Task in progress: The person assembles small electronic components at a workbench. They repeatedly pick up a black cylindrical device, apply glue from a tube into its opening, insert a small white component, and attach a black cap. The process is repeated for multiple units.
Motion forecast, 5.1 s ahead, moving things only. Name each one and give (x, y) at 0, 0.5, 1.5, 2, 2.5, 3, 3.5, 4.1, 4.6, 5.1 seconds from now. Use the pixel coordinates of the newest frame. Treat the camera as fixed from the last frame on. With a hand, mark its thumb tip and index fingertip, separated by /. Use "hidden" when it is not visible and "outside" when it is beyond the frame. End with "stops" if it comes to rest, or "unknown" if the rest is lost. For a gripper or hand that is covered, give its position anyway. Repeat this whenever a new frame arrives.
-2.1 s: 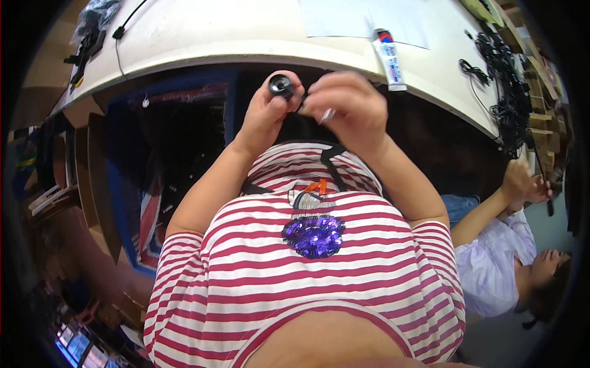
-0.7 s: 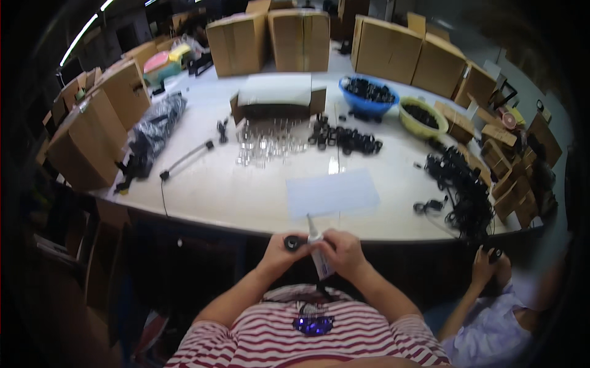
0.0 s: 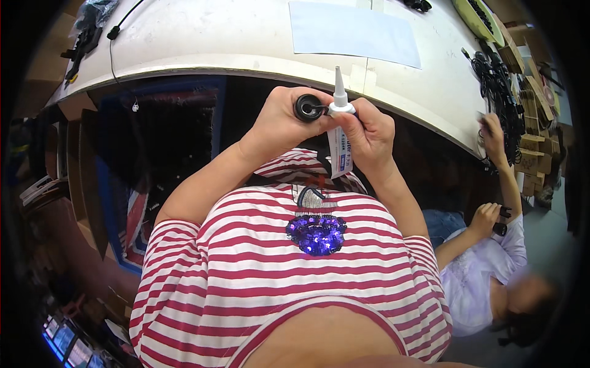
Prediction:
black gooseneck lamp with cylindrical head: (308, 108) (305, 111) (307, 110) (302, 111) (300, 110) (302, 108) (301, 95) (310, 87) (313, 81) (319, 92)
white glue tube: (340, 134) (336, 138) (384, 148) (370, 141) (365, 143) (361, 139) (385, 90) (396, 77) stops
left hand: (339, 124)/(338, 110) (336, 128)/(334, 115) (328, 139)/(331, 120) (320, 135)/(326, 120) (319, 134)/(324, 116) (322, 132)/(325, 115) (324, 116)/(321, 97) (323, 106)/(333, 64) (333, 100)/(337, 51) (339, 117)/(347, 69)
right hand: (337, 114)/(342, 120) (332, 116)/(339, 126) (368, 118)/(369, 136) (346, 111)/(350, 133) (338, 108)/(338, 131) (328, 112)/(330, 131) (395, 64)/(389, 78) (324, 144)/(325, 133) (305, 134)/(304, 135) (298, 131)/(296, 133)

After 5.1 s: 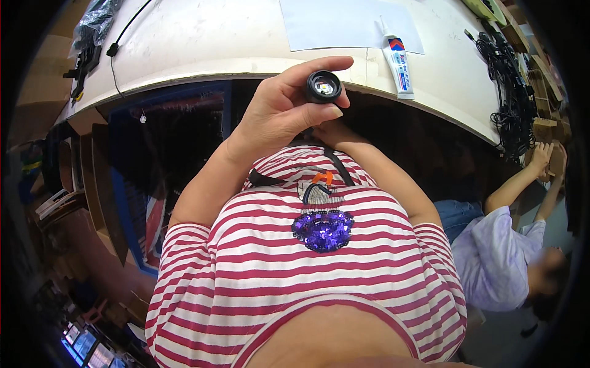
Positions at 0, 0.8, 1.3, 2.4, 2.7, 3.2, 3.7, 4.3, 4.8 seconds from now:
black gooseneck lamp with cylindrical head: (324, 87) (259, 93) (249, 74) (180, 61) (176, 83) (188, 86) (233, 62) (289, 67) (287, 71)
small clear lens: hidden hidden hidden hidden hidden (255, 12) (261, 13) (291, 60) (290, 65)
left hand: (341, 113)/(345, 62) (274, 118)/(276, 76) (267, 94)/(268, 63) (166, 74)/(199, 36) (161, 108)/(196, 55) (176, 108)/(208, 62) (228, 73)/(258, 54) (293, 75)/(305, 68) (290, 82)/(303, 72)
right hand: (308, 129)/(306, 130) (274, 85)/(269, 78) (267, 71)/(273, 63) (277, 90)/(278, 80) (231, 2)/outside (254, 18)/(253, 5) (260, 15)/(271, 8) (301, 65)/(289, 50) outside

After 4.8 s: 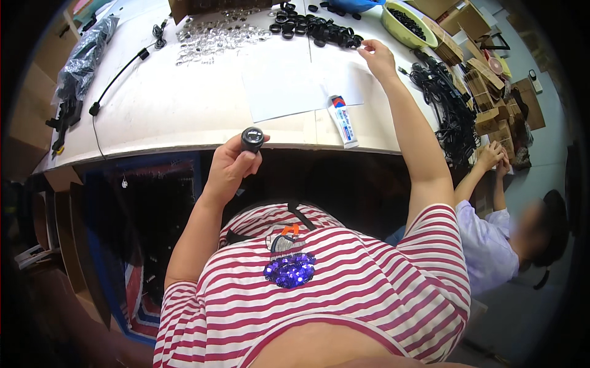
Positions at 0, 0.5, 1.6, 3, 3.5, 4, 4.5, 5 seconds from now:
black gooseneck lamp with cylindrical head: (252, 141) (249, 138) (281, 151) (294, 165) (297, 158) (294, 147) (248, 129) (359, 127)
small clear lens: (254, 135) (250, 133) (288, 145) hidden hidden hidden hidden hidden
black ring cap: (356, 41) (356, 57) (331, 110) (303, 162) (308, 151) (304, 139) (230, 92) hidden
left hand: (255, 150)/(264, 140) (250, 147)/(262, 138) (281, 165)/(291, 155) (298, 178)/(303, 169) (305, 173)/(304, 161) (303, 163)/(299, 151) (226, 110)/(264, 100) (211, 109)/(236, 83)
right hand: (355, 50)/(359, 42) (360, 57)/(357, 51) (339, 120)/(333, 101) (309, 173)/(294, 151) (303, 168)/(308, 147) (309, 154)/(313, 141) (289, 173)/(282, 156) (392, 141)/(368, 158)

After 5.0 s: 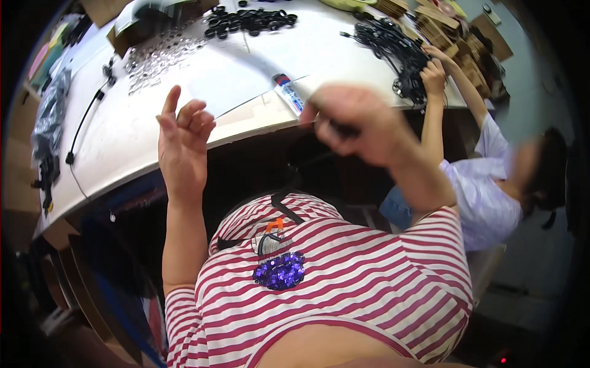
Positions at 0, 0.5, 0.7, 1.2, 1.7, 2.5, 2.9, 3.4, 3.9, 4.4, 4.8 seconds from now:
black gooseneck lamp with cylindrical head: (290, 90) (419, 22) (410, 31) hidden hidden hidden hidden hidden hidden hidden hidden
black gooseneck lamp with cylindrical head: (82, 122) (82, 122) (82, 122) (82, 122) (87, 116) (142, 167) (195, 153) (194, 185) (129, 221) (194, 202) (191, 201)
left hand: (159, 118)/(179, 91) (192, 127)/(201, 108) (198, 129)/(205, 110) (133, 128)/(130, 118) (87, 136)/(80, 135) (126, 162)/(124, 150) (135, 182)/(163, 153) (137, 167)/(151, 134) (124, 190)/(123, 158) (229, 189)/(217, 163) (179, 178)/(181, 164)

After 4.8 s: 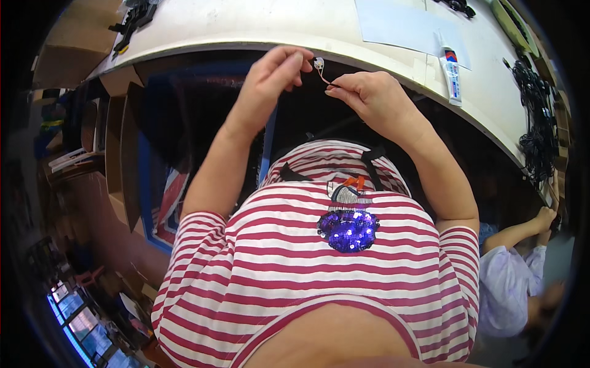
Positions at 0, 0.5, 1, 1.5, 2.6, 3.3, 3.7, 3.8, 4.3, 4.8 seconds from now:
black gooseneck lamp with cylindrical head: (339, 98) (327, 98) (324, 108) (323, 103) (331, 97) (329, 100) (357, 98) (343, 79) (356, 64) (390, 68)
white glue tube: (452, 75) (452, 75) (452, 75) (452, 75) (452, 75) (452, 75) (452, 75) (452, 75) (452, 74) (412, 108)
left hand: (307, 72)/(315, 60) (313, 83)/(316, 84) (318, 102)/(316, 102) (322, 91)/(325, 93) (333, 88)/(335, 90) (331, 89)/(333, 78) (361, 112)/(361, 89) (343, 97)/(345, 79) (358, 75)/(357, 75) (402, 87)/(400, 77)
right hand: (335, 92)/(339, 92) (341, 90)/(340, 88) (338, 101)/(341, 102) (339, 93)/(336, 96) (352, 95)/(349, 87) (346, 86)/(341, 80) (380, 70)/(373, 67) (372, 101)/(368, 97) (441, 73)/(440, 60) (419, 81)/(419, 83)

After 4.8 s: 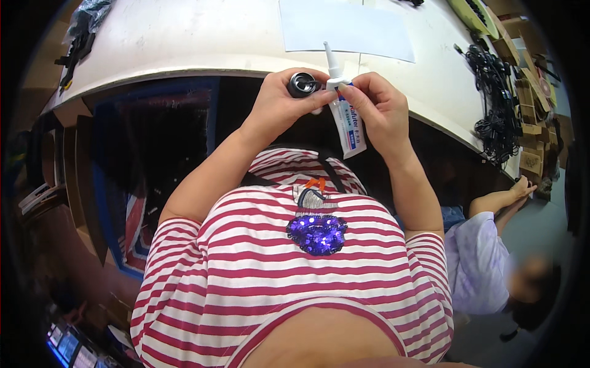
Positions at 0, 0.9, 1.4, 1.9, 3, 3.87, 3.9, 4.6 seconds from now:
black gooseneck lamp with cylindrical head: (302, 86) (298, 102) (299, 104) (295, 103) (288, 100) (299, 110) stops
white glue tube: (345, 115) (328, 129) (328, 130) (325, 131) (408, 135) (362, 137) stops
left hand: (329, 96)/(329, 84) (331, 117)/(326, 106) (329, 121)/(324, 112) (325, 121)/(321, 113) (289, 94)/(297, 102) (306, 125)/(315, 114) (306, 125)/(315, 114) (313, 121)/(318, 111)
right hand: (348, 87)/(350, 88) (323, 111)/(333, 119) (322, 111)/(335, 123) (319, 111)/(335, 124) (398, 96)/(392, 121) (339, 102)/(343, 133) (339, 102)/(341, 133) (330, 102)/(328, 128)

